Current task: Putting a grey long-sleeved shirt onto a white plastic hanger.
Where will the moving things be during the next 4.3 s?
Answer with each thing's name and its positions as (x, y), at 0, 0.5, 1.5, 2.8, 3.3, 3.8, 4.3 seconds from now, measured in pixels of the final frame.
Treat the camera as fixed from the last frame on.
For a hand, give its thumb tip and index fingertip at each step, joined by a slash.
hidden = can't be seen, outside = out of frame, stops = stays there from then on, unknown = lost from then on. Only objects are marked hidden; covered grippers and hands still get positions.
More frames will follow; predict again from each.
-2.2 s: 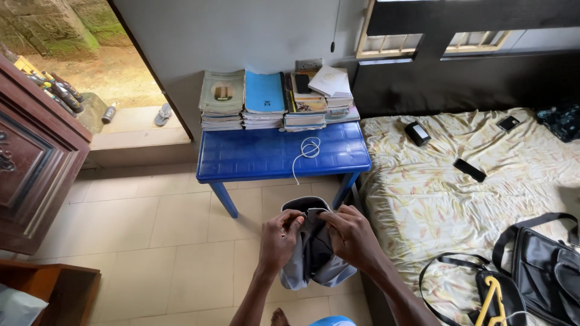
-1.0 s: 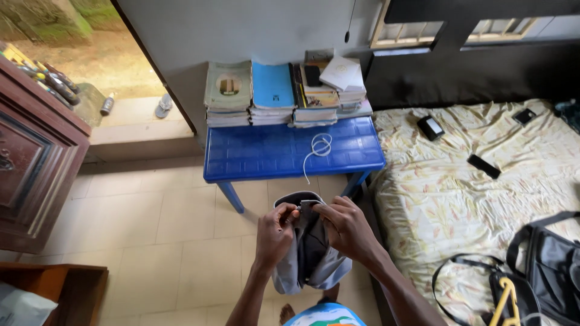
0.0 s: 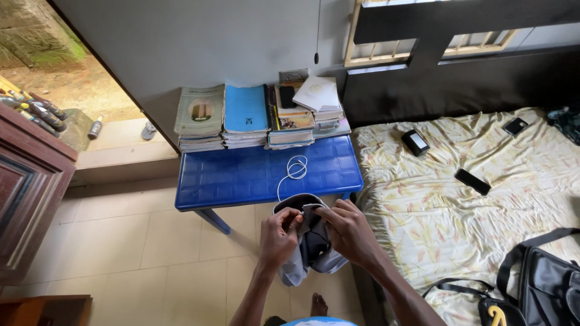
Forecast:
grey long-sleeved shirt: (310, 246) (309, 248) (221, 218) (245, 168) (265, 154) (264, 153) (219, 143)
left hand: (300, 216)/(301, 217) (298, 212)/(300, 209) (213, 193)/(213, 188) (238, 136)/(237, 138) (256, 130)/(253, 130) (254, 139)/(250, 140) (217, 129)/(216, 133)
right hand: (327, 222)/(317, 211) (322, 213)/(313, 204) (236, 199)/(227, 187) (253, 137)/(243, 109) (281, 126)/(273, 113) (278, 128)/(265, 117) (234, 117)/(227, 104)

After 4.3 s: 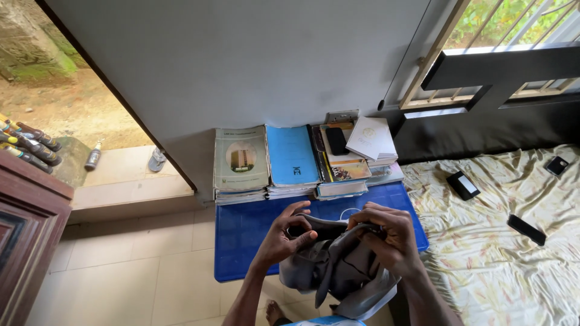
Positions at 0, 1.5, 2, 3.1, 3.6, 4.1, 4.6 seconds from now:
grey long-sleeved shirt: (333, 267) (328, 190) (320, 199) (243, 192) (231, 196) (247, 188) (280, 174)
left hand: (317, 236)/(309, 234) (265, 184)/(281, 171) (261, 176)/(268, 165) (190, 140)/(181, 135) (141, 174)/(144, 169) (181, 115)/(179, 115) (241, 133)/(235, 134)
right hand: (365, 243)/(355, 225) (391, 168)/(381, 157) (372, 158)/(347, 135) (335, 157)/(343, 141) (326, 152)/(334, 142) (332, 123)/(349, 109) (327, 129)/(335, 126)

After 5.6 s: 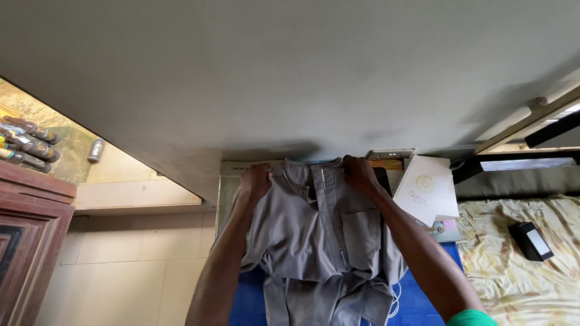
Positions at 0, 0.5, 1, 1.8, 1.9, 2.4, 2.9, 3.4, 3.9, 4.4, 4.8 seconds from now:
grey long-sleeved shirt: (310, 240) (308, 240) (304, 240) (313, 249) (315, 249) (312, 251) (310, 249) (307, 254) stops
left hand: (270, 175)/(269, 173) (296, 191)/(308, 178) (293, 179)/(296, 167) (303, 178)/(299, 170) (304, 178)/(300, 170) (303, 177)/(302, 172) (296, 178)/(300, 173) (282, 188)/(305, 180) (264, 221)/(303, 203) (340, 270)/(381, 272) outside
right hand: (341, 169)/(346, 165) (332, 177)/(320, 161) (325, 178)/(316, 165) (334, 184)/(330, 179) (334, 184)/(330, 179) (338, 197)/(316, 175) (338, 202)/(319, 183) (347, 192)/(332, 185) (409, 244)/(374, 223) outside outside

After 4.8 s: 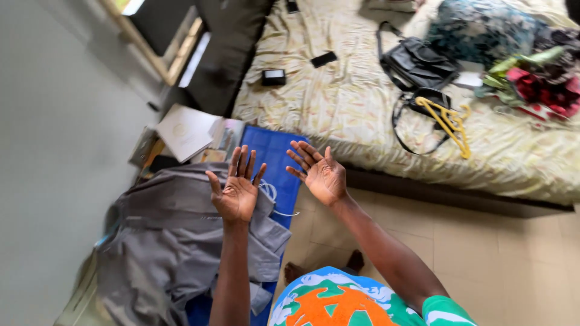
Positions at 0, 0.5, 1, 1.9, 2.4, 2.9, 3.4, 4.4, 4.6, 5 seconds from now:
left hand: (205, 173)/(238, 147) (314, 144)/(343, 131) (368, 117)/(396, 111) (376, 53)/(399, 54) (377, 45)/(398, 48) (404, 41)/(422, 46) (431, 31)/(447, 38) (422, 61)/(439, 67) (426, 59)/(444, 64) (441, 50)/(458, 57)
right hand: (329, 147)/(300, 143) (428, 144)/(400, 134) (497, 136)/(468, 122) (495, 80)/(472, 72) (494, 69)/(473, 62) (497, 67)/(477, 62) (511, 64)/(494, 59) (499, 89)/(478, 87) (499, 87)/(480, 85) (504, 83)/(486, 81)

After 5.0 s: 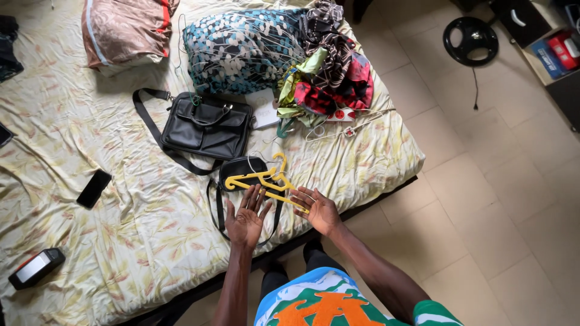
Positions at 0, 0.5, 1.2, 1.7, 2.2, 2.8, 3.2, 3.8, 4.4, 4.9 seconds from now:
thin white hanger: (349, 125) (349, 125) (349, 125) (349, 125) (342, 122) (348, 123) (381, 119) (360, 93) (297, 107) (247, 144)
left hand: (226, 199)/(253, 185) (254, 175)/(278, 164) (271, 143)/(290, 138) (274, 139)/(292, 135) (280, 136)/(297, 134) (283, 138)/(295, 140) (296, 138)/(308, 141) (309, 117)/(315, 117) (286, 135)/(296, 133) (282, 179)/(291, 177)
right hand: (317, 189)/(299, 188) (326, 160)/(311, 163) (318, 137)/(308, 139) (312, 132)/(309, 133) (305, 143)/(305, 140) (309, 153)/(310, 162) (334, 145)/(334, 154) (311, 152)/(311, 154) (287, 181)/(284, 175) (290, 215)/(285, 211)

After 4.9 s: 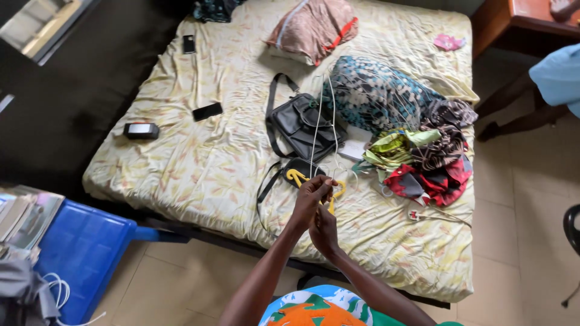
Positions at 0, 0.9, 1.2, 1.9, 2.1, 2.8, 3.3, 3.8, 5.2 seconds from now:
thin white hanger: (324, 140) (303, 183) (276, 219) (159, 281) (106, 312) (36, 315) outside outside outside
left hand: (329, 181)/(335, 186) (276, 229)/(296, 229) (278, 248)/(281, 239) (158, 283)/(167, 278) (115, 301)/(126, 293) (25, 315)/(31, 308) outside outside outside
right hand: (312, 217)/(310, 211) (288, 264)/(290, 259) (280, 267)/(281, 261) (173, 303)/(168, 295) (132, 313)/(128, 307) (18, 314)/(10, 311) outside outside outside

